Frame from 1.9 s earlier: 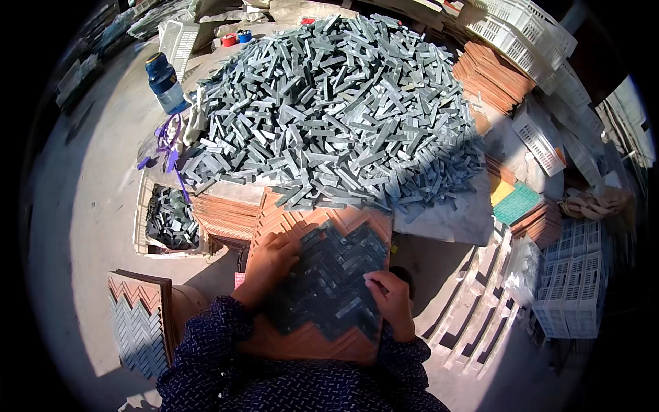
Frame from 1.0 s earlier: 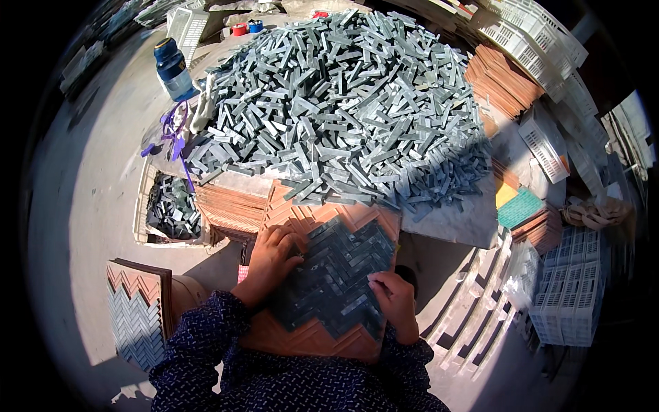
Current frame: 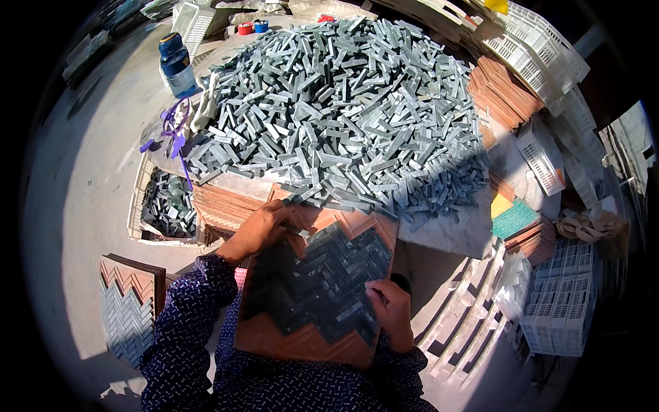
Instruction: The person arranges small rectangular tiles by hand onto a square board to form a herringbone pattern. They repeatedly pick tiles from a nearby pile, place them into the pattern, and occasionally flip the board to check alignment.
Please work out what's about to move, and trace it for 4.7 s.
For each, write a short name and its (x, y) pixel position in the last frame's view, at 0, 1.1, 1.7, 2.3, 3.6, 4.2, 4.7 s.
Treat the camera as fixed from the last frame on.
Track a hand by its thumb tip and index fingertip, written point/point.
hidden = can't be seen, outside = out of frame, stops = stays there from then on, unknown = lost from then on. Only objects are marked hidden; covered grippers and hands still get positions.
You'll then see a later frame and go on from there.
pale gray rectangular tile: hidden hidden hidden hidden (312, 271) (313, 292) hidden
left hand: (283, 231)/(290, 219) (283, 209)/(280, 197) (261, 238)/(264, 231) (301, 205)/(297, 196) (290, 277)/(294, 271) (297, 290)/(300, 280) (248, 205)/(249, 200)
right hand: (368, 292)/(369, 284) (369, 293)/(370, 286) (367, 291)/(369, 284) (370, 294)/(372, 286) (354, 292)/(353, 281) (336, 297)/(334, 287) (350, 295)/(349, 287)

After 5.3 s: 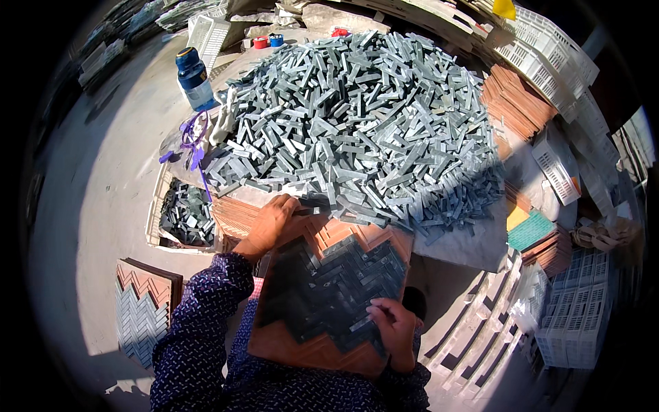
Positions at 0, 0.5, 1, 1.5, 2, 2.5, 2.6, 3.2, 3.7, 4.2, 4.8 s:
small gray rectangular tile: (307, 211) (296, 234) hidden hidden hidden hidden hidden hidden hidden hidden hidden
small gray rectangular tile: hidden hidden hidden hidden hidden hidden hidden (339, 225) (327, 238) hidden hidden
small gray rectangular tile: hidden hidden hidden hidden hidden hidden hidden hidden hidden (328, 207) (332, 233)
left hand: (299, 221)/(297, 211) (287, 239)/(285, 234) (305, 207)/(306, 197) (283, 229)/(282, 227) (296, 227)/(293, 214) (310, 266)/(300, 232) (309, 267)/(299, 235) (299, 237)/(300, 234) (315, 268)/(307, 234) (328, 275)/(323, 240) unknown
right hand: (373, 310)/(374, 302) (373, 307)/(374, 300) (379, 308)/(379, 301) (376, 306)/(377, 298) (359, 292)/(359, 285) (334, 205)/(340, 195) (335, 204)/(343, 196) (335, 225)/(331, 221) (327, 238)/(324, 225) (331, 211)/(328, 201) (331, 229)/(326, 218)

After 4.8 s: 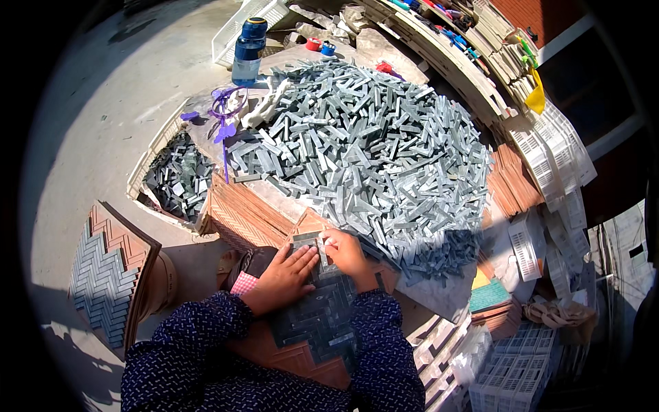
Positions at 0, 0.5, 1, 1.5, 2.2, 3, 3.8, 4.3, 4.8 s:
small gray rectangular tile: hidden (345, 235) (356, 241) (337, 259) hidden hidden hidden hidden hidden
right hand: (324, 247)/(323, 235) (347, 236)/(348, 230) (355, 247)/(358, 237) (340, 261)/(335, 245) (379, 257)/(378, 250) (374, 315)/(376, 307) (359, 268)/(370, 251) (372, 241)/(371, 218) (359, 237)/(360, 226)

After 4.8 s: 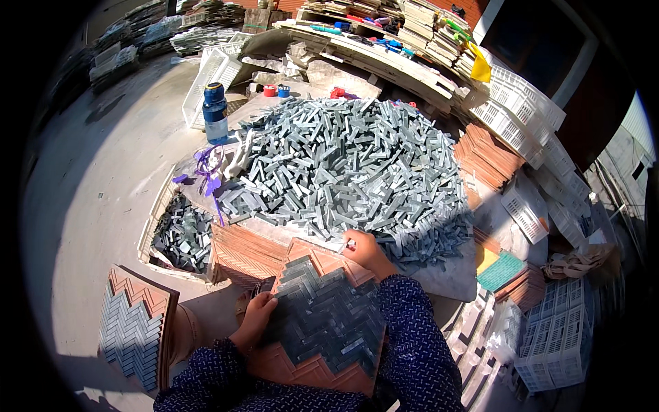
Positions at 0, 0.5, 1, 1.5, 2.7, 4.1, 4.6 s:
empty orange herringbone mold board: (249, 250) (249, 250) (249, 250) (249, 250) (245, 245) (215, 253) (301, 186)
left hand: (275, 300)/(277, 301) (292, 285)/(286, 259) (247, 269)/(248, 259) (251, 276)/(253, 257) (225, 254)/(227, 255) (112, 247)/(100, 243) (148, 173)/(142, 178)
right hand: (346, 246)/(344, 236) (342, 273)/(342, 256) (354, 288)/(355, 277) (374, 314)/(372, 310) (387, 310)/(386, 306) (333, 308)/(320, 310) (336, 279)/(333, 253)

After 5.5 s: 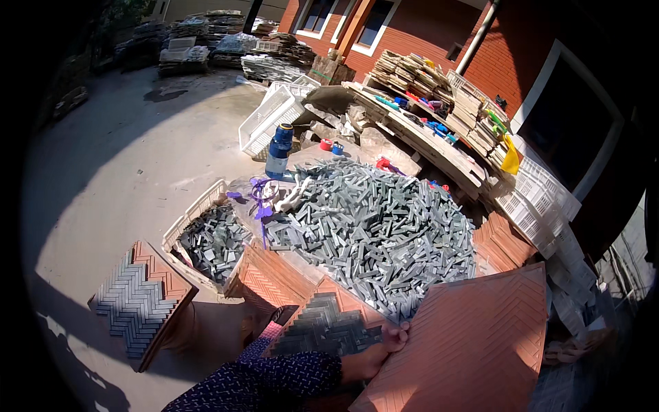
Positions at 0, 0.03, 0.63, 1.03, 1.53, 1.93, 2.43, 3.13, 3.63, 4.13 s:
empty orange herringbone mold board: (468, 345) (470, 346) (339, 356) (336, 353) (410, 270) (358, 331) (326, 348) (327, 350) stops
left hand: (401, 338)/(407, 344) (404, 343)/(408, 352) (287, 341)/(296, 343) (285, 320)/(296, 328) (345, 228)/(347, 257) (307, 285)/(314, 301) (276, 323)/(275, 326) (293, 307)/(293, 288) (319, 286)/(325, 273) (317, 289)/(322, 278)
right hand: (431, 342)/(424, 333) (432, 343)/(425, 335) (400, 364)/(391, 360) (395, 360)/(385, 355) (446, 306)/(420, 307) (417, 344)/(401, 347) (378, 360)/(369, 368) (370, 354)/(385, 349) (383, 328)/(389, 319) (380, 330)/(388, 324)

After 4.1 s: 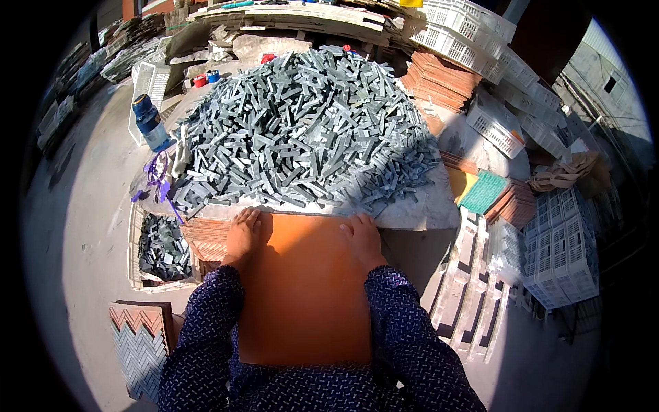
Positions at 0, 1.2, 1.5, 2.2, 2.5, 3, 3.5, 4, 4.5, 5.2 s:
empty orange herringbone mold board: (305, 286) (307, 287) (308, 284) (308, 264) (305, 273) (305, 273) (301, 275) (296, 279) (309, 279) (306, 282)
left hand: (260, 224)/(259, 209) (252, 232)/(245, 231) (256, 221)/(262, 228) (272, 215)/(267, 191) (276, 228)/(275, 208) (275, 231)/(273, 211) (263, 229)/(264, 239) (271, 226)/(276, 234) (271, 224)/(276, 233) (258, 257)/(266, 254)
right hand: (346, 228)/(352, 217) (349, 236)/(358, 236) (360, 229)/(352, 230) (346, 212)/(352, 202) (340, 219)/(344, 212) (340, 223)/(343, 216) (343, 230)/(346, 217) (317, 211)/(319, 205) (368, 239)/(374, 239) (350, 262)/(344, 256)

